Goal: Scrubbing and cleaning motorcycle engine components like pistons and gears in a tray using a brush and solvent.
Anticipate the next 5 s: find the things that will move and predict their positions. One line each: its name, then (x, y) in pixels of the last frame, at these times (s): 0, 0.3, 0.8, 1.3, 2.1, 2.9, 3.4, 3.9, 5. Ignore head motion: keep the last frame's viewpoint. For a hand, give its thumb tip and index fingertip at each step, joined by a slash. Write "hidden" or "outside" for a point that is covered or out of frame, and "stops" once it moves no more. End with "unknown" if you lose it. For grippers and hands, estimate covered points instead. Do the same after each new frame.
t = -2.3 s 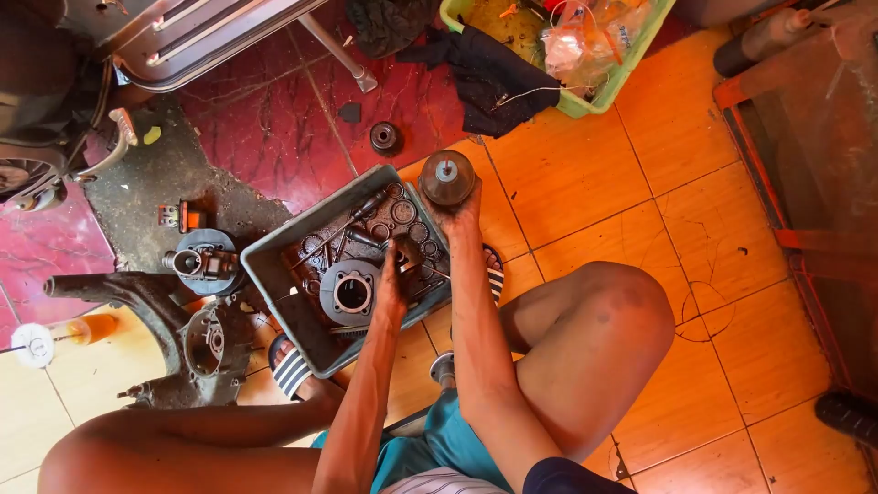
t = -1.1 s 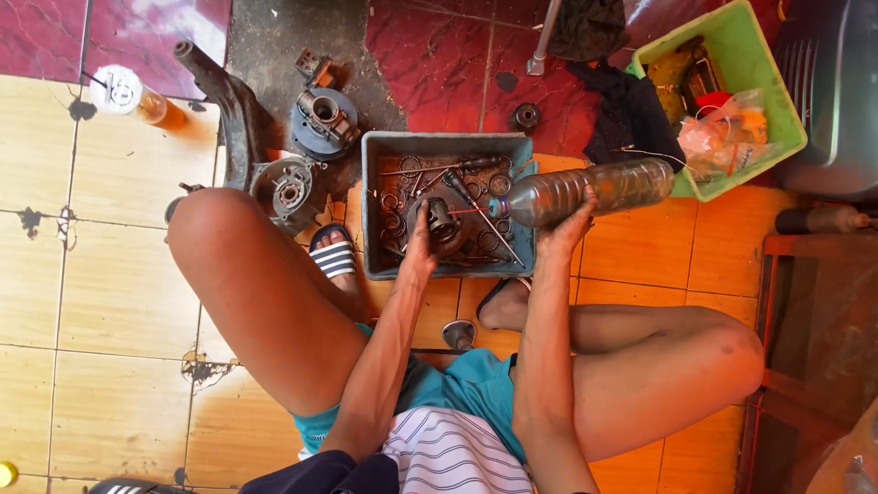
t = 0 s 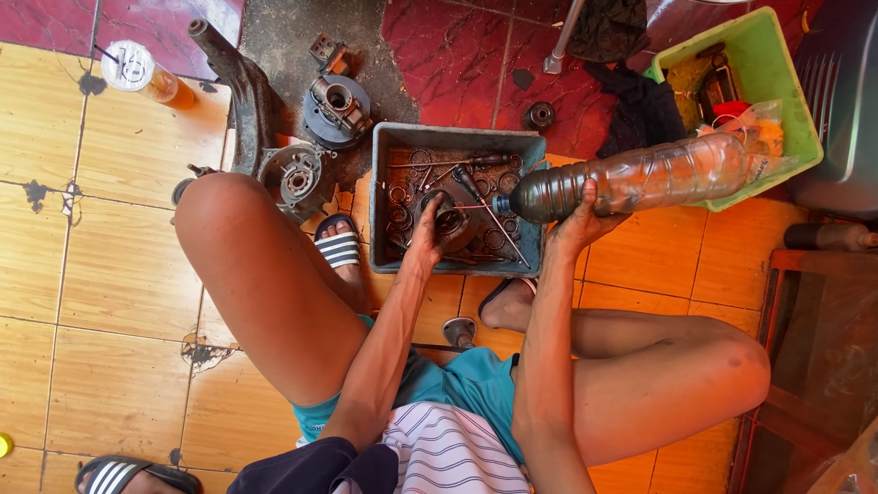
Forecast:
plastic solvent bottle with blue cap: (628, 180) (626, 172) hidden (628, 186) (602, 202) (616, 190) (589, 200) stops
metal engine piston: (440, 211) (443, 211) (444, 210) (448, 214) (436, 205) (421, 210) (412, 207) (425, 213) (421, 181)
left hand: (438, 195)/(444, 201) (426, 191)/(440, 199) (431, 191)/(444, 201) (439, 187)/(446, 197) (426, 190)/(430, 194) (407, 195)/(416, 197) (398, 193)/(411, 195) (417, 198)/(419, 201) (410, 156)/(413, 139)
right hand: (589, 172)/(635, 185) (594, 177)/(643, 190) (593, 172)/(648, 185) (600, 179)/(629, 199) (612, 213)/(583, 206) (615, 204)/(574, 201) (495, 239)/(497, 248) (461, 265)/(467, 262) (550, 194)/(550, 191)

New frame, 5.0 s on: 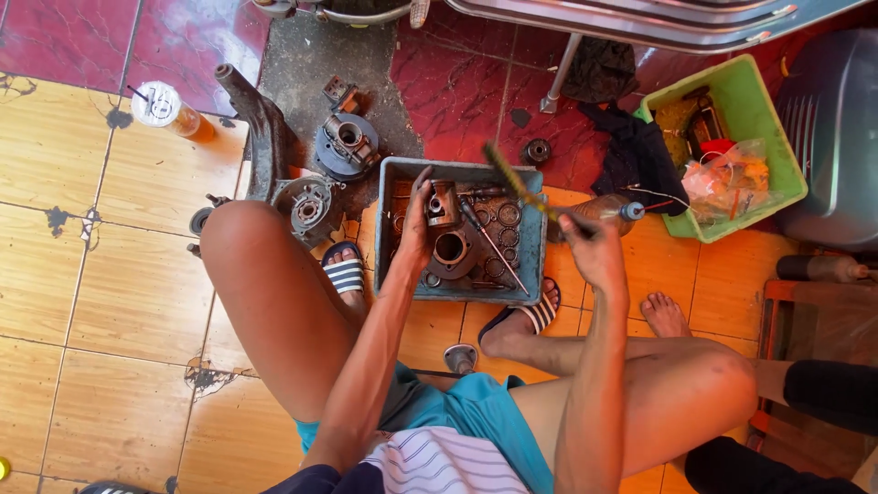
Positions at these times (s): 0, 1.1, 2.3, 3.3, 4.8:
yellow and black scrub brush: (528, 189) (465, 195) (478, 202) (468, 221) (481, 198)
left hand: (430, 180)/(432, 165) (426, 157)/(435, 143) (430, 167)/(443, 174) (429, 162)/(438, 157) (436, 179)/(447, 162)
right hand: (561, 219)/(560, 217) (480, 221)/(474, 188) (495, 226)/(492, 206) (490, 245)/(485, 231) (502, 225)/(495, 207)

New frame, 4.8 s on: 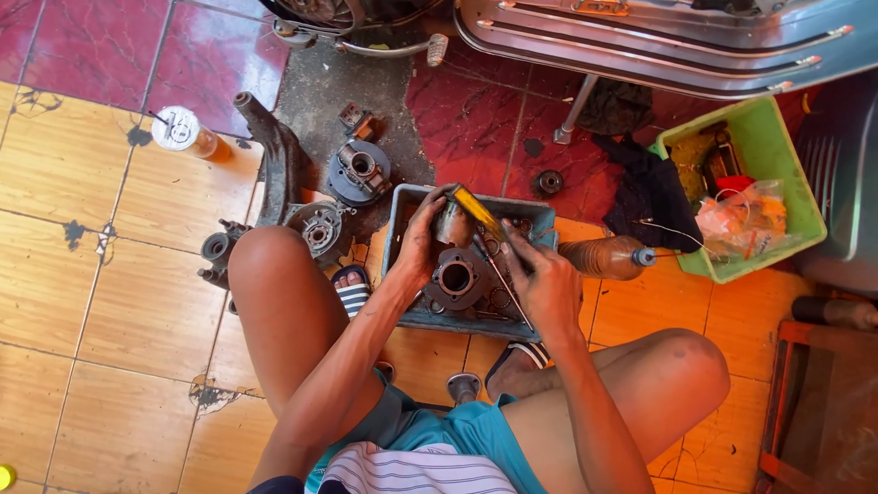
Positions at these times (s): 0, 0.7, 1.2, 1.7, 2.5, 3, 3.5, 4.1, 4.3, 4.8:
metal engine piston: (456, 221) (458, 213) (459, 213) (450, 221) (457, 244) (459, 239) (459, 239) (460, 241) (457, 239) (446, 233)
yellow and black scrub brush: (490, 222) (503, 215) (484, 239) (493, 225) stops
left hand: (444, 202)/(456, 184) (472, 226)/(461, 174) (441, 196)/(455, 172) (431, 191)/(449, 193) (455, 214)/(450, 216) (453, 211)/(451, 216) (455, 211)/(451, 216) (451, 211)/(451, 217) (450, 208)/(450, 214) (437, 208)/(439, 211)
right hand: (509, 250)/(503, 232) (514, 242)/(516, 220) (502, 260)/(503, 243) (507, 250)/(503, 225) (507, 258)/(502, 247) (505, 260)/(504, 254) stops

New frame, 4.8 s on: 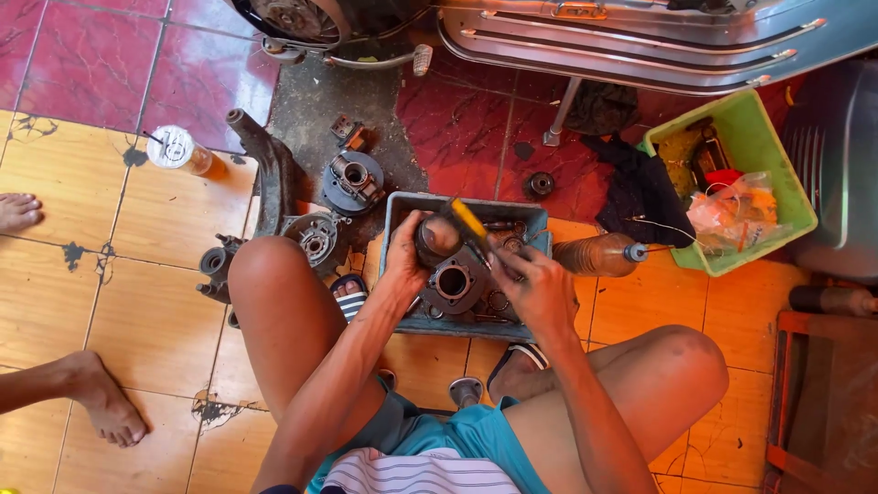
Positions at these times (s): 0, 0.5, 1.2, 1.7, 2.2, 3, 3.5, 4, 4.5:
metal engine piston: (438, 239) (442, 246) (442, 251) (441, 250) (440, 248) (425, 235) (450, 225) (455, 233) (443, 226)
yellow and black scrub brush: (481, 235) (481, 241) (462, 266) (466, 257) (470, 243) (469, 241) (495, 218) (484, 231) (487, 227)
left hand: (427, 214)/(429, 217) (433, 219)/(433, 225) (432, 222)/(430, 227) (431, 223)/(432, 229) (431, 216)/(430, 224) (407, 204)/(419, 215) (437, 206)/(448, 209) (445, 218)/(449, 217) (420, 198)/(441, 212)
right hand: (492, 263)/(494, 260) (492, 266)/(494, 264) (477, 285)/(479, 282) (480, 278)/(482, 274) (485, 270)/(485, 266) (482, 267)/(483, 265) (502, 245)/(500, 232) (497, 259)/(494, 249) (500, 256)/(495, 246)

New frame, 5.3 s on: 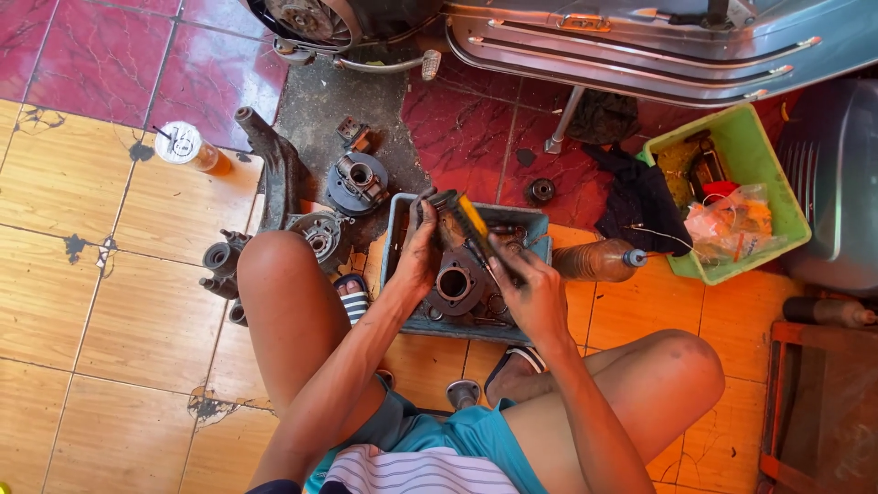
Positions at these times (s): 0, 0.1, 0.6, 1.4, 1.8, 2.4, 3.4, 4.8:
left hand: (431, 202)/(434, 189) (436, 206)/(434, 184) (449, 219)/(443, 200) (444, 215)/(423, 193) (433, 212)/(422, 208) (426, 200)/(438, 204) (443, 206)/(452, 205) (445, 212)/(457, 193)
right hand: (497, 261)/(490, 238) (500, 258)/(524, 215) (479, 269)/(477, 233) (486, 265)/(485, 227) (477, 267)/(469, 245) (484, 256)/(486, 221) (495, 254)/(495, 219) (501, 261)/(488, 232)

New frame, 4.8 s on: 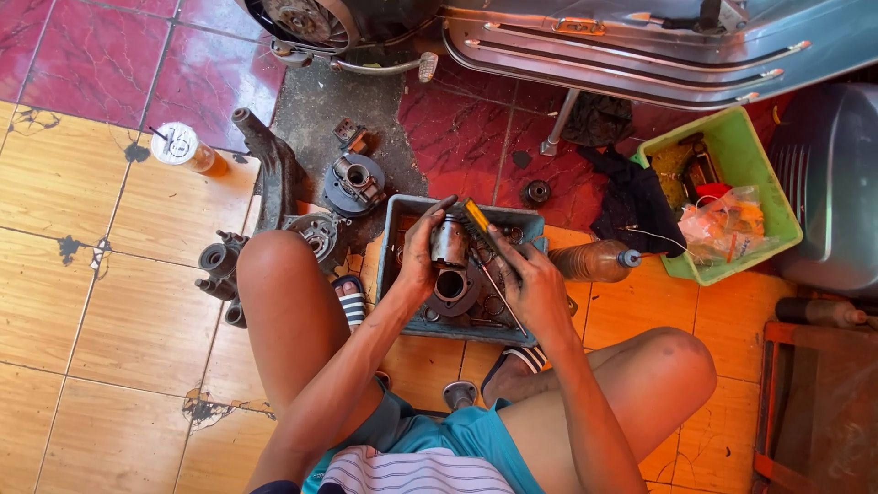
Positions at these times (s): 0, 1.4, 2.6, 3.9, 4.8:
metal engine piston: (449, 239) (446, 221) (456, 241) (457, 233) (451, 231)
left hand: (446, 215)/(458, 196) (454, 216)/(451, 214) (467, 258)/(466, 217) (462, 254)/(466, 209) (482, 255)/(463, 206)
right hand: (501, 263)/(488, 234) (500, 258)/(498, 221) (499, 271)/(484, 257) (511, 268)/(497, 246) (500, 267)/(496, 255)

